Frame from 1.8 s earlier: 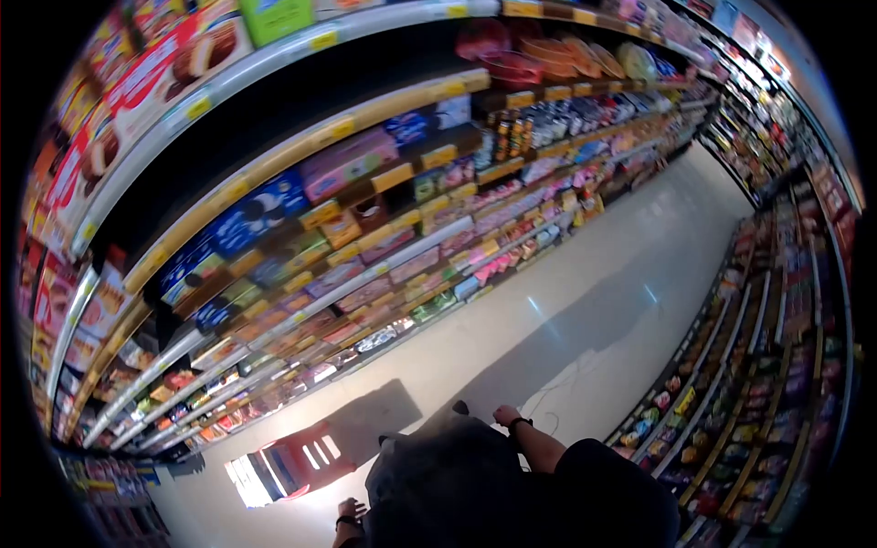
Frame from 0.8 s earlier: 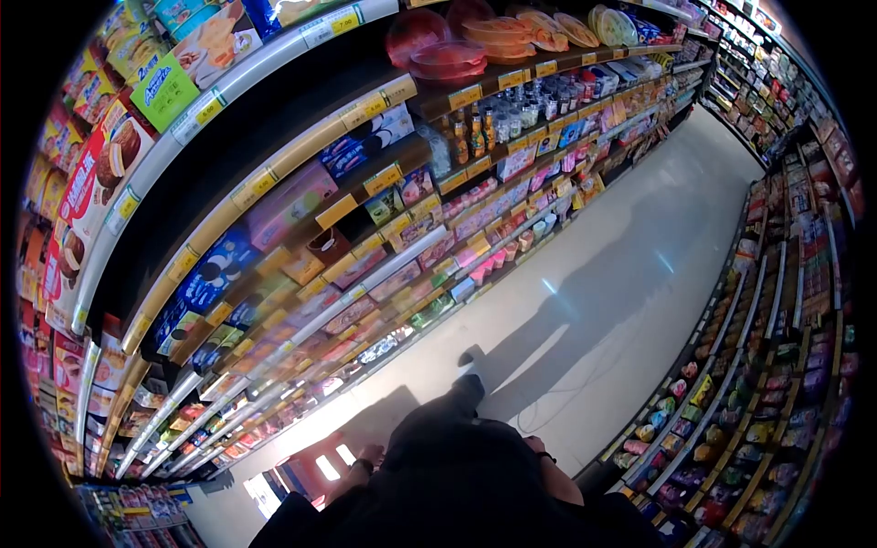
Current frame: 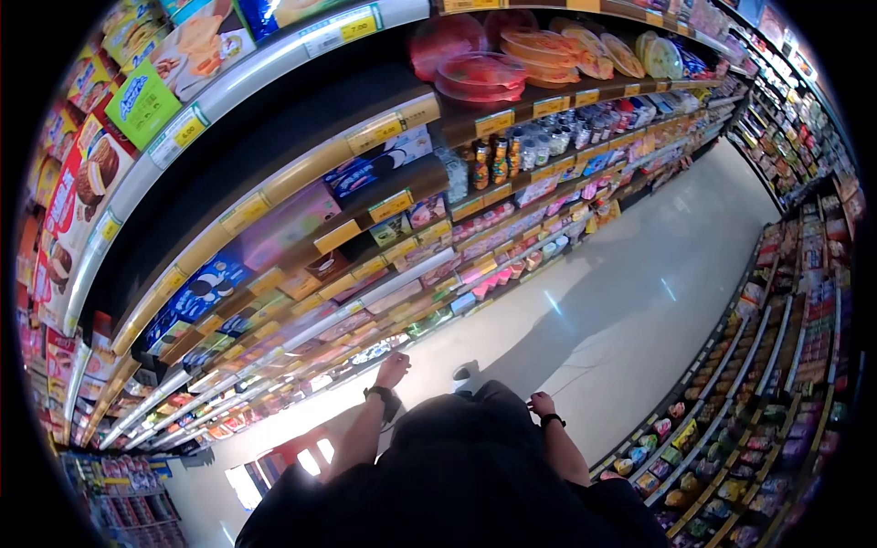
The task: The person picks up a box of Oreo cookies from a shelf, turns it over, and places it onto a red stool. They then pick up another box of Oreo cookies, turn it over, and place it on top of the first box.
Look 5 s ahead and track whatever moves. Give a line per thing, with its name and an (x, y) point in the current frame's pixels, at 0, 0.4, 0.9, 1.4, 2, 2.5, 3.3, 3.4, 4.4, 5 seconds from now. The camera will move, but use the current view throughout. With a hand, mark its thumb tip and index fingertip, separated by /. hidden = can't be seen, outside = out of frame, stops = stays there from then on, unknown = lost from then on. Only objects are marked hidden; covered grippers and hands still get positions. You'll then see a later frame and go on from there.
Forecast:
blue and white Oreo box: (378, 163) (378, 163) (378, 163) (378, 170) (376, 171) (368, 176) (365, 188) (365, 191) (480, 248) (532, 243)
left hand: (406, 357)/(407, 360) (393, 348)/(394, 349) (379, 229)/(377, 221) (354, 193)/(326, 185) (346, 180)/(331, 174) (328, 199)/(302, 194) (337, 224)/(305, 207) (335, 228)/(304, 212) (388, 296)/(344, 255) (474, 261)/(409, 221)
right hand: (532, 395)/(530, 396) (523, 327)/(523, 322) (448, 215)/(443, 192) (410, 177)/(418, 144) (403, 169)/(411, 139) (402, 168)/(413, 131) (416, 183)/(420, 152) (417, 185)/(422, 153) (569, 196)/(550, 160) (625, 238)/(591, 174)

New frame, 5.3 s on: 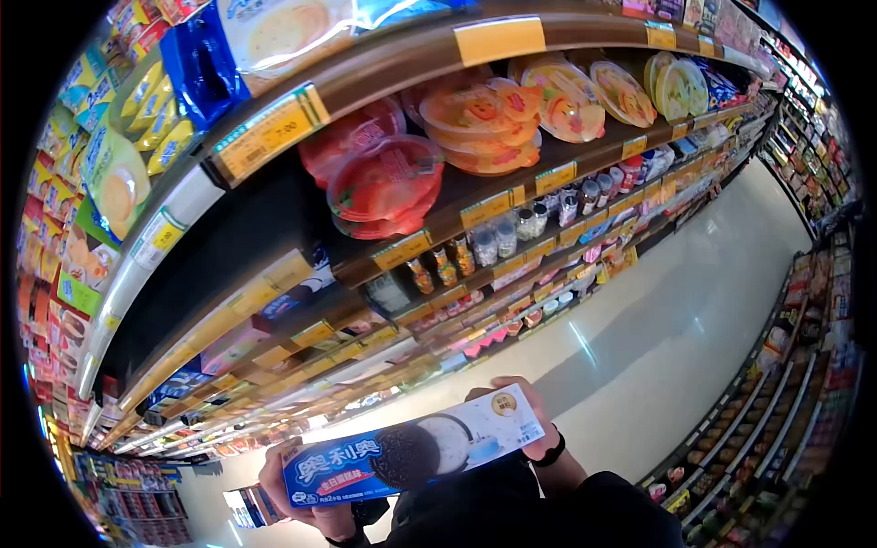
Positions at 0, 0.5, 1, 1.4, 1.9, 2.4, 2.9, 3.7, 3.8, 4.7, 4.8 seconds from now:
blue and white Oreo box: (414, 449) (452, 481) (396, 521) outside outside outside outside outside (208, 547) (185, 521) (184, 521)
left hand: (312, 505)/(274, 450) (329, 531)/(315, 472) outside/(275, 524) outside outside outside outside outside outside outside outside
right hand: (531, 455)/(482, 380) (558, 455)/(474, 417) (509, 516)/(421, 470) outside/(349, 546) outside outside outside (198, 520)/(198, 503) (196, 512)/(198, 497) (171, 481)/(178, 477) (170, 481)/(177, 477)

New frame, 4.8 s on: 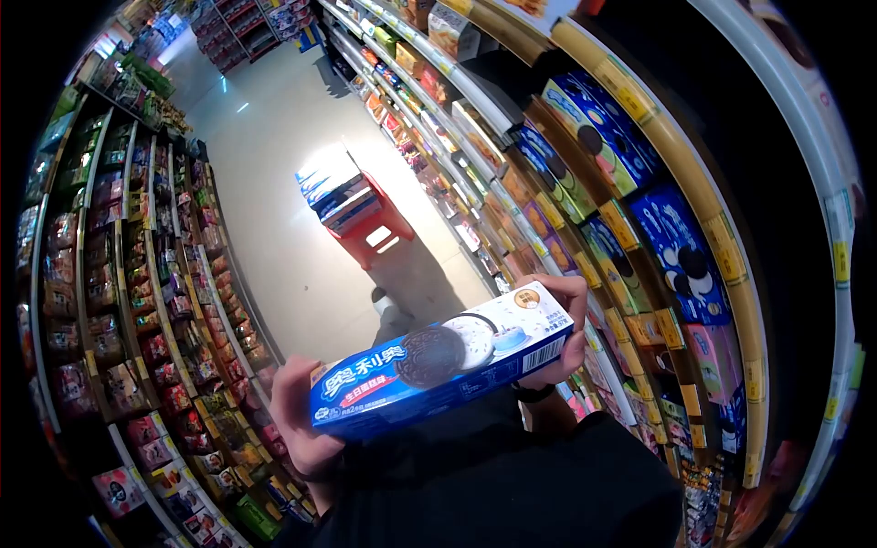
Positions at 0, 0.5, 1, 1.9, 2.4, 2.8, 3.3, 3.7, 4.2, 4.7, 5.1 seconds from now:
blue and white Oreo box: (441, 356) (279, 203) (195, 174) (194, 131) (262, 126) (329, 173) (340, 195) stops
left hand: (342, 445)/(313, 363) (180, 243)/(216, 216) (137, 217)/(168, 199) (147, 192)/(149, 168) (223, 169)/(220, 159) (303, 196)/(303, 198) (327, 211)/(318, 215) (327, 200)/(314, 208) (327, 200)/(316, 209) (326, 210)/(312, 225) (328, 220)/(317, 228)
right hand: (586, 341)/(539, 280) (396, 176)/(403, 161) (250, 134)/(285, 124) (256, 76)/(269, 76) (311, 88)/(313, 87) (360, 153)/(363, 149) (352, 184)/(365, 174) (348, 184)/(364, 172) (349, 186)/(365, 174) (362, 194)/(384, 189) (442, 223)/(445, 226)

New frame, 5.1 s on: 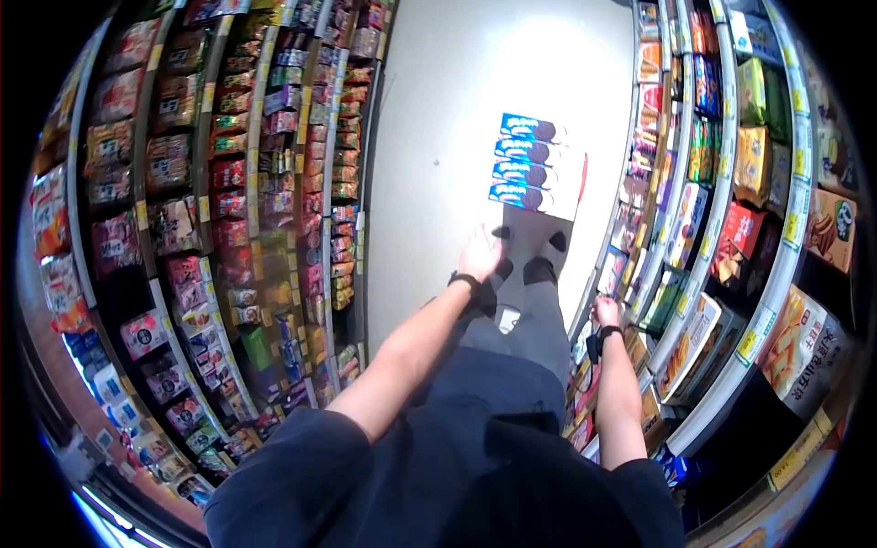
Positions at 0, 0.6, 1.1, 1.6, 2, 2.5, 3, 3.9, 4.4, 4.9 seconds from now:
left hand: (497, 239)/(480, 225) (467, 250)/(466, 249) (386, 266)/(388, 274) (387, 262)/(391, 265) (417, 253)/(420, 256) (431, 297)/(432, 294) (464, 361)/(463, 353) (502, 394)/(496, 390) (525, 443)/(524, 434) (521, 504)/(527, 499)
right hand: (596, 295)/(596, 298) (526, 302)/(535, 291) (520, 313)/(526, 312) (472, 317)/(479, 314) (460, 339)/(468, 334) (470, 406)/(474, 402) (416, 418)/(418, 417) (435, 444)/(435, 440) (450, 464)/(448, 459) outside

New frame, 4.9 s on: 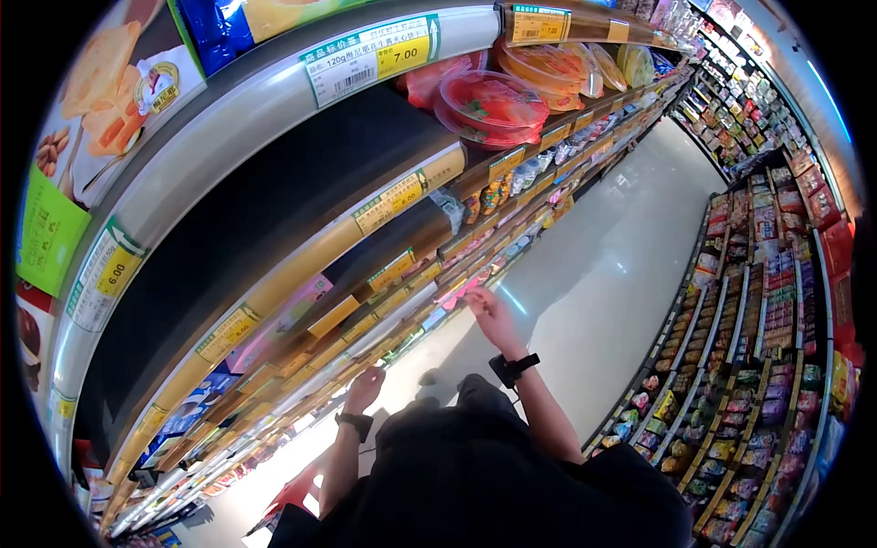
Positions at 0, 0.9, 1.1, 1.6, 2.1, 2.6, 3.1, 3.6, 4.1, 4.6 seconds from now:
blue and white Oreo box: hidden hidden hidden (389, 231) (396, 232) (396, 235) (398, 250) (397, 258) (436, 279) (520, 274)
left hand: (383, 375)/(379, 369) (374, 270)/(345, 253) (373, 265)/(347, 251) (398, 265)/(377, 252) (385, 286)/(352, 270) (387, 289)/(342, 268) (383, 307)/(349, 291) (366, 322)/(338, 308) (393, 330)/(355, 312) (474, 325)/(438, 322)
right hand: (473, 303)/(471, 293) (446, 220)/(447, 190) (440, 215)/(439, 187) (442, 217)/(440, 191) (459, 227)/(459, 192) (452, 232)/(450, 192) (465, 242)/(463, 203) (471, 247)/(468, 208) (513, 260)/(503, 226) (593, 252)/(572, 216)

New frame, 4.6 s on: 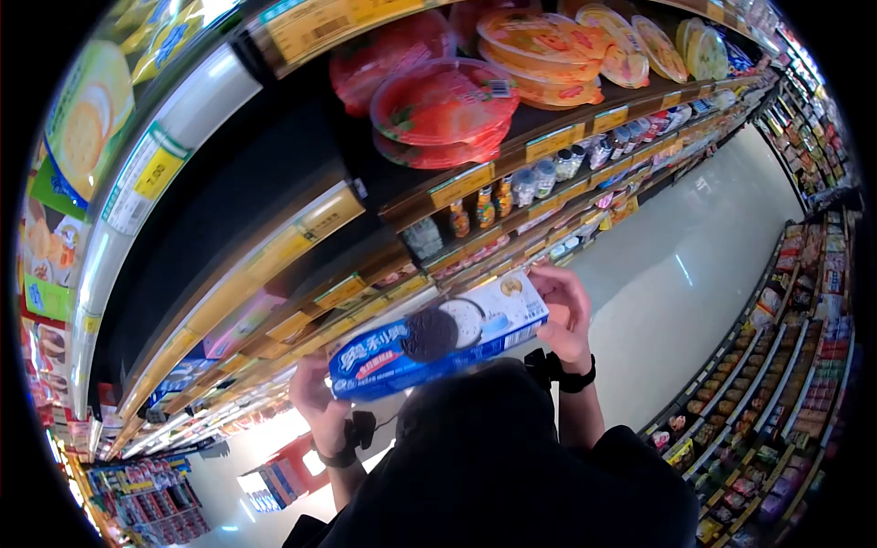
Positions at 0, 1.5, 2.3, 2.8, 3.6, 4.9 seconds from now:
blue and white Oreo box: (438, 336) (447, 351) outside outside outside outside
left hand: (339, 391)/(330, 370) (383, 419)/(365, 396) outside outside outside outside
right hand: (539, 331)/(533, 269) (543, 311)/(521, 271) outside outside outside (198, 506)/(176, 513)

